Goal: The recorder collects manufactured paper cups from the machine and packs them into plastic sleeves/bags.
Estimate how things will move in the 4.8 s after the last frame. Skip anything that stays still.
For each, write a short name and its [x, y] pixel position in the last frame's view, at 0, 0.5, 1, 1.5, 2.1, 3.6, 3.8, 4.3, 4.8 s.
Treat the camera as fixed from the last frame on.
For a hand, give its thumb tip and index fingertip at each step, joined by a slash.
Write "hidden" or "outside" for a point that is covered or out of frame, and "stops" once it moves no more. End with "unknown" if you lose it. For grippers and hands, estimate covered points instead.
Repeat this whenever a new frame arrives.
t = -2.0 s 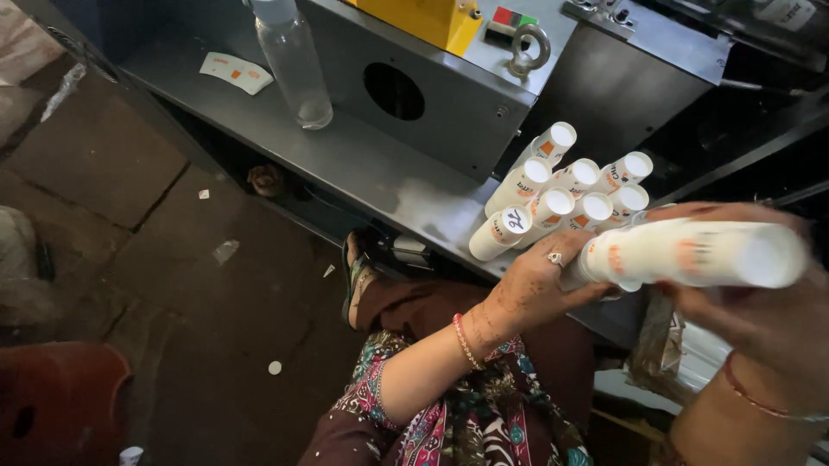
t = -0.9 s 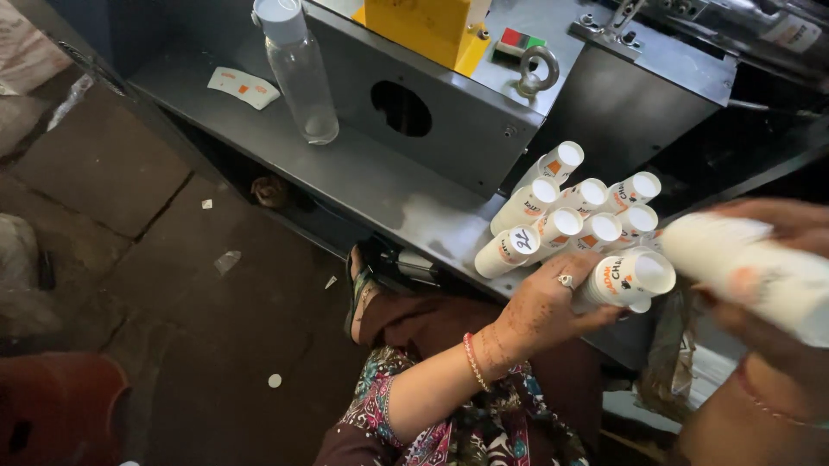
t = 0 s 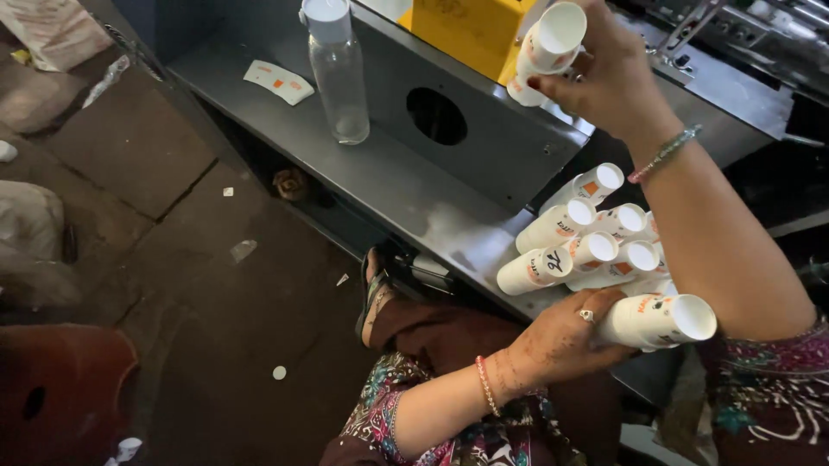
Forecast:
stack of white printed paper cups: [549, 45] [730, 339] [660, 347] [647, 307] [664, 305] [624, 337] [627, 336] [770, 358] [643, 357]
single paper cup with black lettering: [525, 88] [536, 106] stops
short stack of paper cups with orange patch: hidden hidden hidden hidden hidden hidden hidden [603, 327] [633, 304]
left hand: [632, 354]/[622, 298] [601, 360]/[597, 318] [579, 357]/[575, 319] [540, 325]/[535, 321] [568, 324]/[558, 335] [589, 352]/[573, 355] [591, 351]/[573, 363] [582, 355]/[556, 356] [593, 331]/[575, 326]
right hand: [536, 86]/[557, 10] outside/[803, 276] [618, 369]/[633, 318] [595, 325]/[607, 285] [595, 329]/[611, 288] [615, 356]/[642, 318] [615, 349]/[645, 314] [738, 371]/[781, 351] [622, 374]/[658, 348]

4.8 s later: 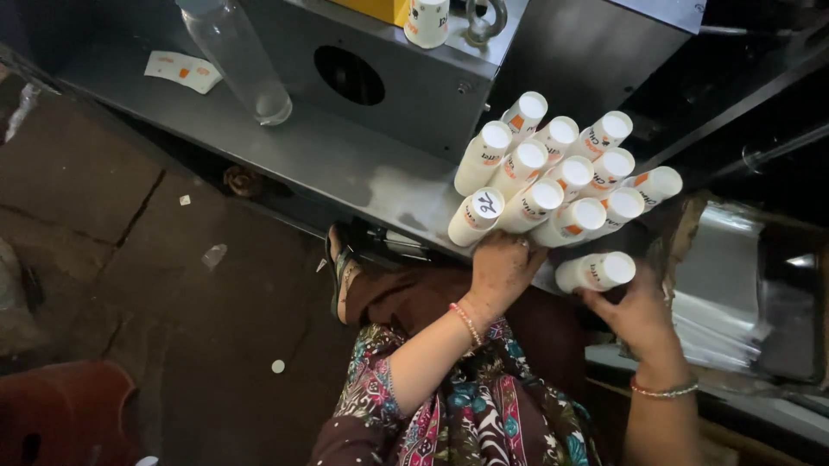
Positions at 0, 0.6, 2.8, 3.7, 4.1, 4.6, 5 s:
stack of white printed paper cups: [596, 272] [506, 248] [502, 239] stops
stack of white printed paper cups: hidden hidden outside [594, 254] [565, 230] [569, 229] [612, 224]
left hand: [546, 256]/[529, 255] [457, 247]/[449, 249] [407, 249]/[466, 212] [492, 250]/[517, 275] [496, 259]/[495, 273] [506, 262]/[504, 269] [505, 258]/[502, 267]
right hand: [582, 291]/[612, 259] [511, 268]/[516, 236] [769, 263]/[761, 209] [525, 269]/[531, 228] [511, 260]/[521, 222] [518, 260]/[524, 229] [533, 250]/[542, 216]

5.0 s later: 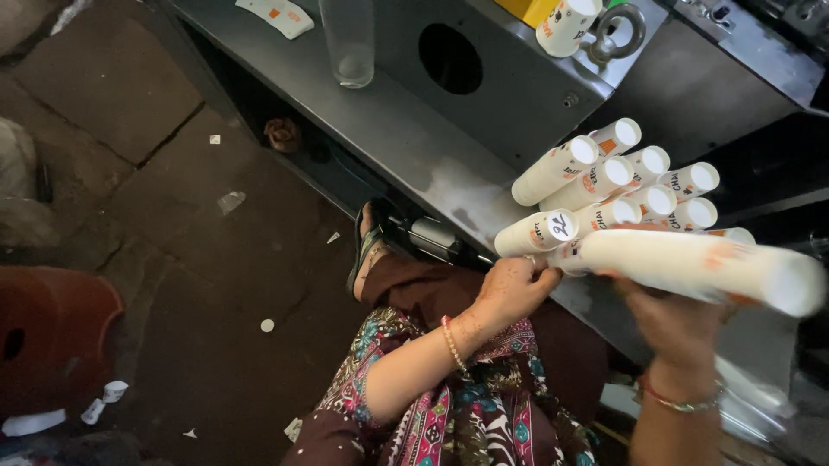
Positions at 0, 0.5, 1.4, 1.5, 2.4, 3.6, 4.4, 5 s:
stack of white printed paper cups: [700, 265] [600, 294] [621, 287] [618, 284] [619, 278] [589, 303] [567, 373] [574, 379]
single paper cup with orange patch: hidden hidden hidden hidden [491, 237] [479, 174] stops
left hand: [560, 273]/[549, 281] [550, 287]/[538, 288] [596, 302]/[578, 312] [594, 298]/[579, 314] [504, 254]/[500, 235] [587, 331]/[576, 294] [544, 401]/[523, 360] [538, 406]/[531, 352]
right hand: [606, 271]/[625, 241] [569, 312]/[588, 284] [621, 299]/[655, 271] [621, 297]/[660, 271] [643, 299]/[662, 275] [548, 338]/[574, 309] [581, 401]/[572, 349] [582, 406]/[583, 355]

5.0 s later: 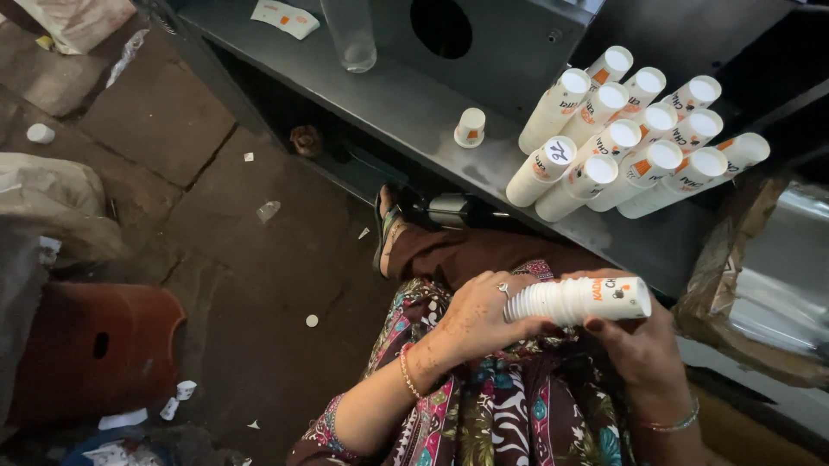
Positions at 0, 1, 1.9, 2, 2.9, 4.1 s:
stack of white printed paper cups: [579, 300] [598, 303] [613, 306] [618, 305] [635, 310] [616, 235]
left hand: [547, 330]/[537, 284] [556, 331]/[560, 278] [562, 332]/[558, 280] [558, 331]/[558, 280] [565, 329]/[558, 278] [550, 230]/[554, 222]
right hand: [587, 319]/[587, 278] [600, 327]/[614, 280] [604, 327]/[617, 279] [611, 326]/[622, 278] [606, 323]/[633, 283] [592, 251]/[617, 225]

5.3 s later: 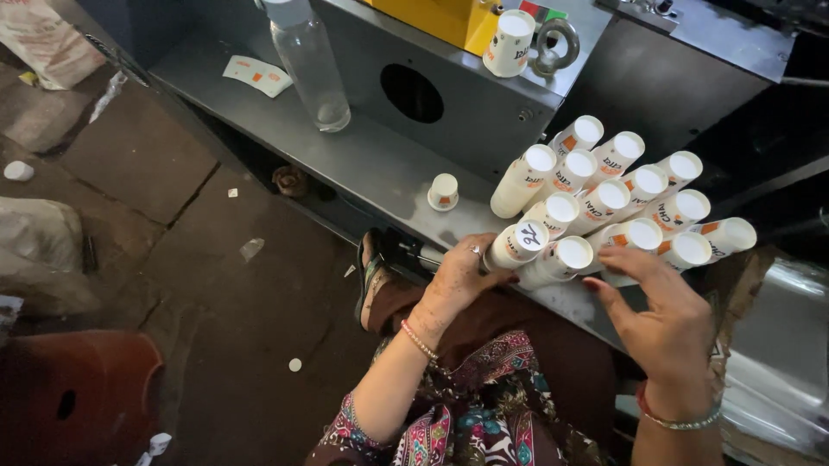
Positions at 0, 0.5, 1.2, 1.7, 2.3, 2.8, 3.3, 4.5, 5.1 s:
short stack of paper cups with orange patch: [627, 238] [627, 238] [596, 278] [591, 297] [612, 285] [612, 285] [612, 285] [612, 285] [576, 440]
clear plastic sleeve: hidden hidden hidden hidden hidden [800, 351] [695, 397] [646, 300] [563, 415]
left hand: [512, 275]/[501, 238] [496, 277]/[500, 240] [492, 270]/[494, 261] [560, 289]/[573, 271] [547, 291]/[565, 276] [586, 326]/[599, 311] [660, 362]/[655, 352] [583, 296]/[589, 296] [565, 307]/[570, 301]
right hand: [585, 283]/[599, 254] [567, 283]/[578, 269] [619, 289]/[634, 282] [605, 314]/[623, 304] [765, 329]/[774, 308] [787, 337]/[792, 335] [687, 403]/[677, 391] [632, 274]/[631, 263] [571, 350]/[569, 336]

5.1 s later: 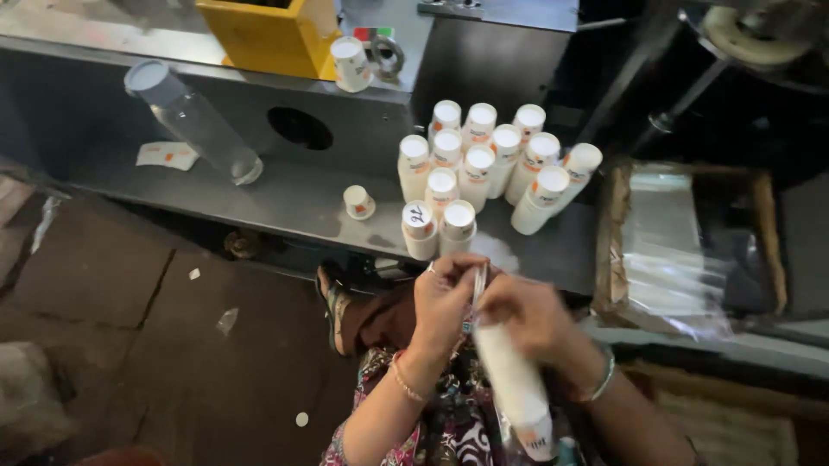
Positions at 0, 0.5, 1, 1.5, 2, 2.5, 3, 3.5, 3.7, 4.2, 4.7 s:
short stack of paper cups with orange patch: [540, 199] [540, 199] [540, 199] [540, 199] [540, 199] [492, 236] [491, 233] [491, 233] [491, 233] [499, 256] [505, 359]
clear plastic sleeve: hidden hidden hidden [659, 232] [516, 305] [540, 362] [516, 345] [548, 346] [569, 319] [508, 244] [503, 342]
left hand: [483, 273]/[487, 266] [547, 361]/[535, 339] [520, 310]/[520, 307] [512, 296]/[518, 292] [500, 289]/[500, 290] [517, 344]/[518, 336] [501, 325]/[513, 300] [521, 331]/[506, 332] [512, 307]/[505, 305] [469, 261]/[470, 260] [499, 284]/[506, 278]
right hand: [499, 309]/[492, 297] [553, 379]/[567, 359] [694, 244]/[709, 224] [679, 235]/[667, 224] [560, 304]/[545, 300] [511, 237]/[521, 215] [523, 330]/[523, 321] [515, 299]/[517, 297] [522, 264]/[520, 268] [494, 252]/[492, 232] [515, 296]/[509, 288]

